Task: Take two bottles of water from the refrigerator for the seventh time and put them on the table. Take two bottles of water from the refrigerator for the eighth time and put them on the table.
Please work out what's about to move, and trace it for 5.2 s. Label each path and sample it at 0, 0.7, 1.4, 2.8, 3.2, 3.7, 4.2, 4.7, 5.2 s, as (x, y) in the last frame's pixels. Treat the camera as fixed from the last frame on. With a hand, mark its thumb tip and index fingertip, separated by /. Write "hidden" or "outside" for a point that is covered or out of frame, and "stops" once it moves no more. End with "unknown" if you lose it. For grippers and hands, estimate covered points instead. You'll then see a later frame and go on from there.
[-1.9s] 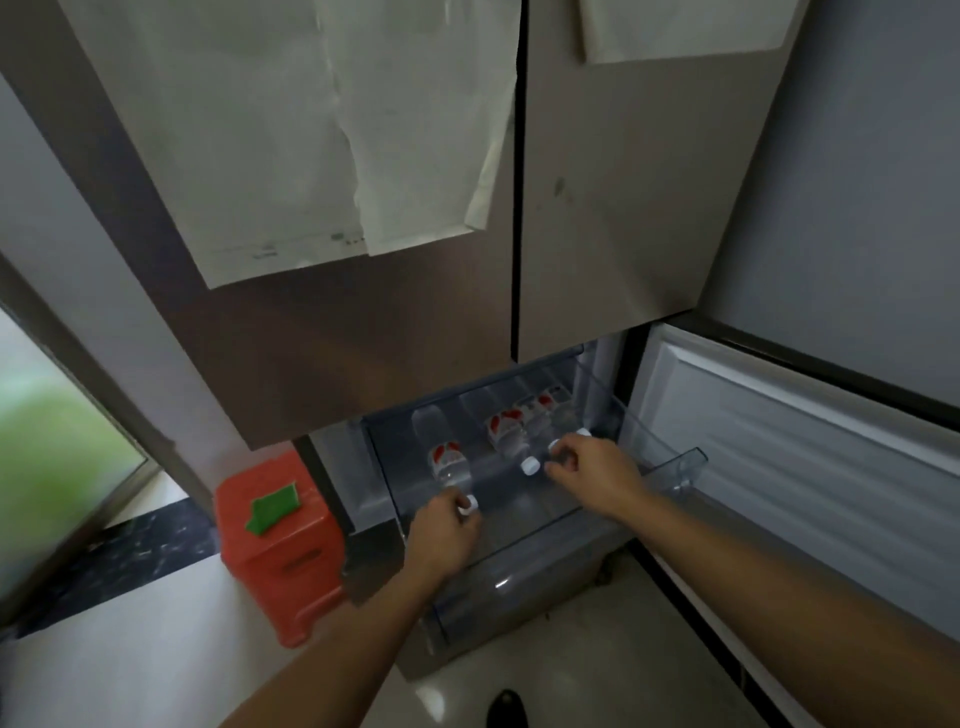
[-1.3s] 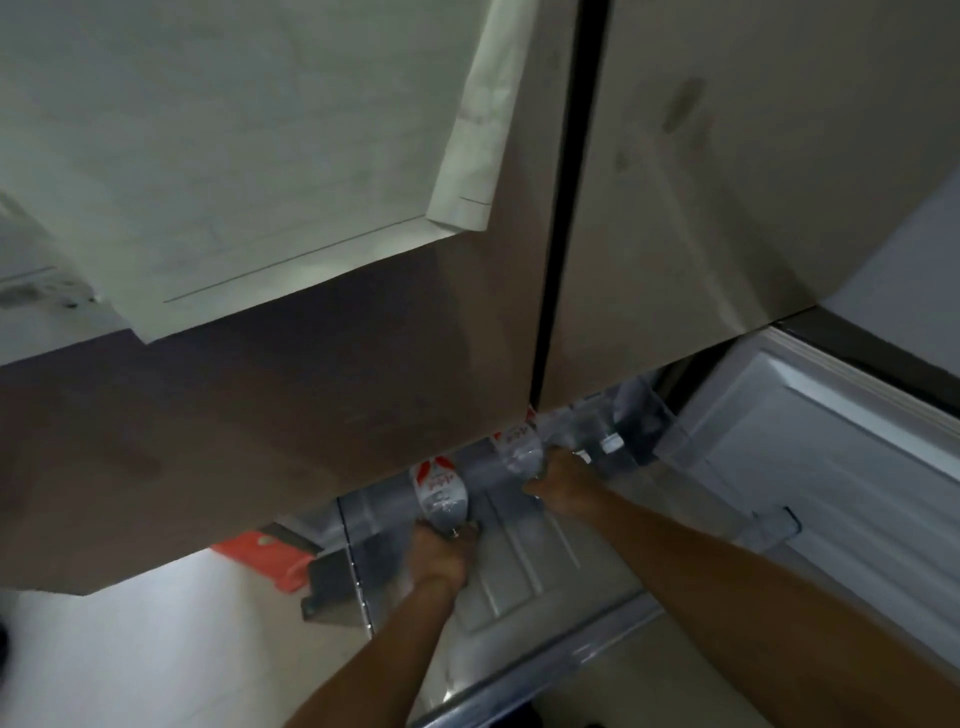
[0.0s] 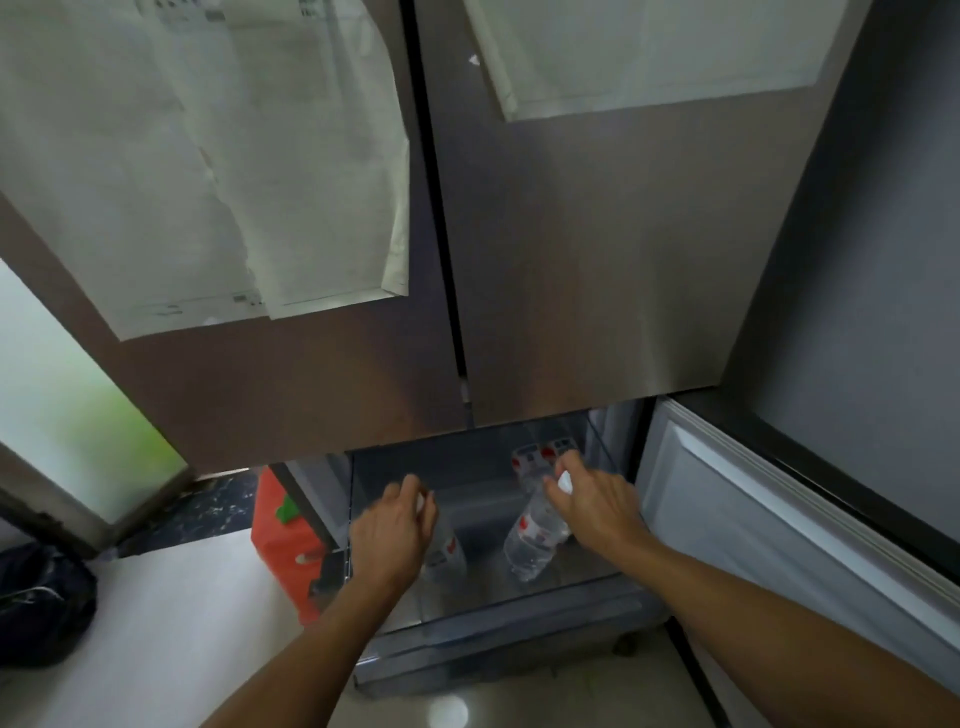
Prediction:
clear water bottle with red label: (439, 548) outside hidden hidden hidden hidden hidden hidden hidden
clear water bottle with red label: (535, 533) outside hidden hidden hidden hidden hidden hidden hidden
left hand: (434, 496)/(418, 505) outside unknown
right hand: (546, 475)/(564, 472) (172, 595)/(221, 571) unknown

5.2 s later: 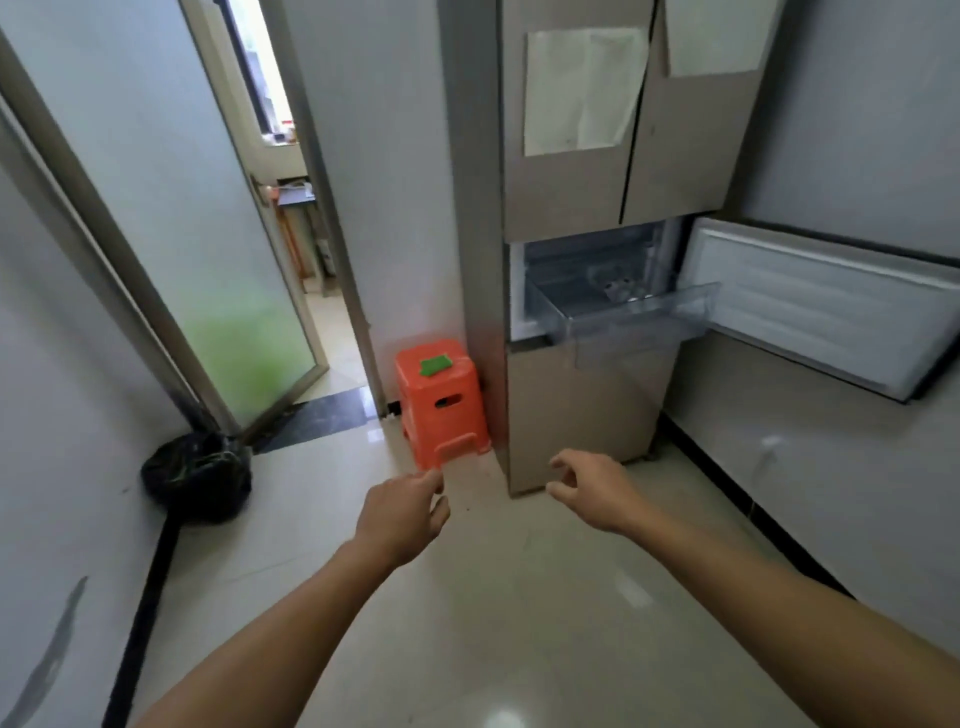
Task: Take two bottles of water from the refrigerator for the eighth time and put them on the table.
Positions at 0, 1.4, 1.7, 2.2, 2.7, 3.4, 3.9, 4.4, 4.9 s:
clear water bottle with red label: hidden (620, 288) (620, 288) (616, 288) (602, 273) (630, 259) (631, 256) (587, 275) (498, 554)
clear water bottle with red label: hidden (636, 284) (636, 284) (642, 282) (632, 302) (653, 275) (652, 254) (610, 267) (501, 455)
left hand: (448, 494)/(440, 490) (631, 282)/(627, 286) (640, 293)/(633, 304) (623, 303)/(615, 303) (598, 280)/(588, 279) (625, 259)/(619, 259) (623, 238)/(613, 244) (574, 243)/(550, 262) (433, 531)/(425, 562)
right hand: (545, 485)/(549, 466) (678, 267)/(678, 265) (677, 278)/(677, 280) (663, 280)/(658, 278) (636, 294)/(648, 285) (666, 247)/(673, 251) (655, 216)/(658, 219) (589, 229)/(596, 232) (458, 428)/(448, 423)

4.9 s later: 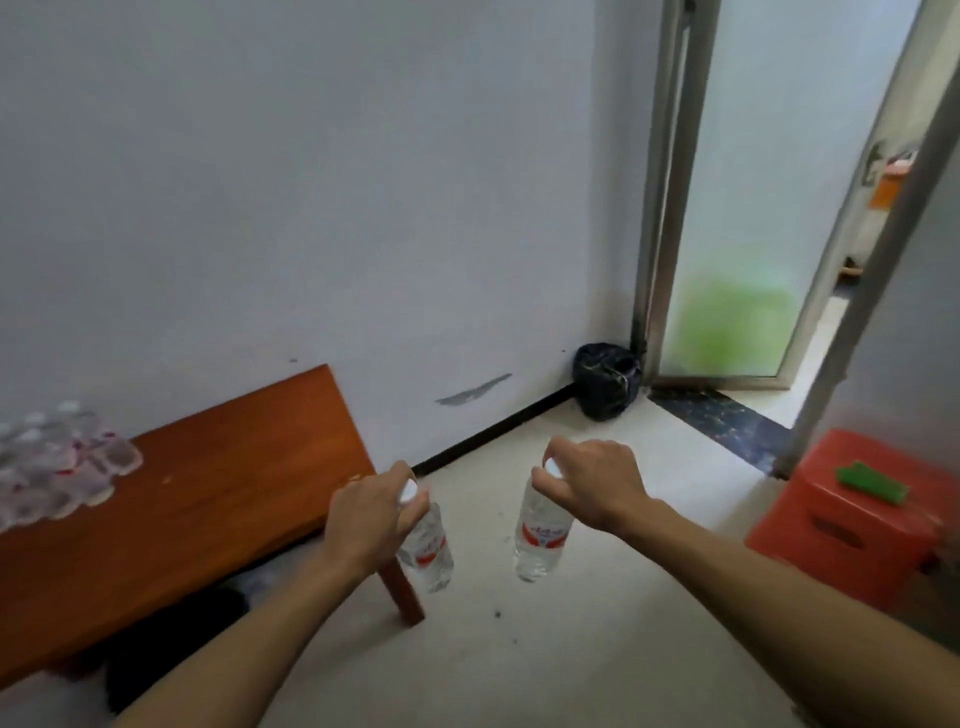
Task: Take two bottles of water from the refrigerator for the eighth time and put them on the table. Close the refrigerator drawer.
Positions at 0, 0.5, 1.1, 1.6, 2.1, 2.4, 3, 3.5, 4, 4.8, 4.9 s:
clear water bottle with red label: (425, 543) (164, 548) (90, 461) (61, 427) (56, 427) (50, 423) hidden hidden hidden hidden hidden
clear water bottle with red label: (543, 527) (285, 484) (185, 419) (106, 402) (78, 402) (75, 400) hidden hidden hidden hidden hidden
left hand: (427, 482)/(409, 488) (162, 497)/(149, 512) (87, 439)/(81, 449) (73, 423)/(77, 416) (70, 423)/(74, 404) (64, 411)/(71, 404) (239, 447)/(244, 448) (492, 524)/(501, 518) (796, 628)/(784, 619) outside outside
right hand: (530, 462)/(551, 458) (263, 444)/(291, 441) (175, 397)/(198, 394) (114, 389)/(138, 387) (83, 394)/(103, 395) (108, 396)/(129, 394) (286, 444)/(308, 438) (554, 579)/(583, 584) outside outside outside

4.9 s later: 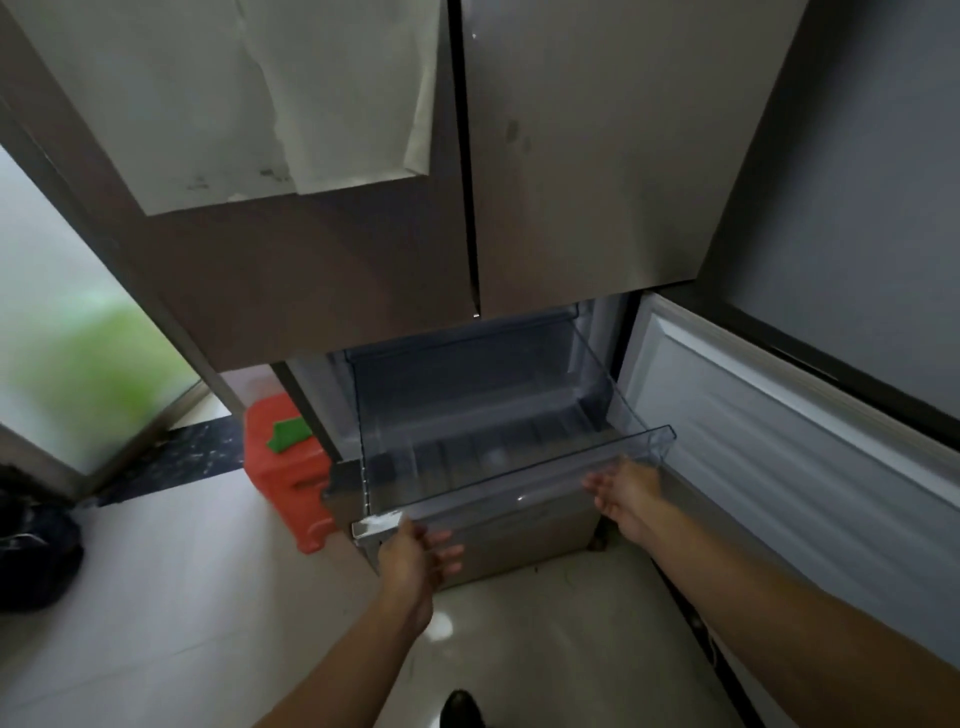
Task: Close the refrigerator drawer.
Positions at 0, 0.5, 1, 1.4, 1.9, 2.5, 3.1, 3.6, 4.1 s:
clear plastic refrigerator drawer: (492, 435) (482, 400) (461, 374) (456, 372) (457, 369) (457, 369) (457, 369) (457, 369) hidden
refrigerator compartment door with white lining: (802, 450) (802, 450) (802, 450) (802, 450) (802, 450) (825, 532) (560, 530) (475, 446) (485, 405)
left hand: (408, 520)/(434, 526) (396, 439)/(417, 439) (382, 375)/(399, 381) (389, 372)/(406, 382) (481, 437)/(486, 447) (493, 522)/(494, 536) (379, 594)/(390, 609) (216, 439)/(248, 439) (188, 351)/(173, 353)
right hand: (617, 467)/(603, 465) (581, 399)/(568, 402) (545, 343)/(529, 352) (539, 340)/(528, 356) (710, 336)/(714, 329) (824, 410)/(860, 417) (539, 453)/(570, 410) (441, 417)/(449, 391) (397, 406)/(401, 390)

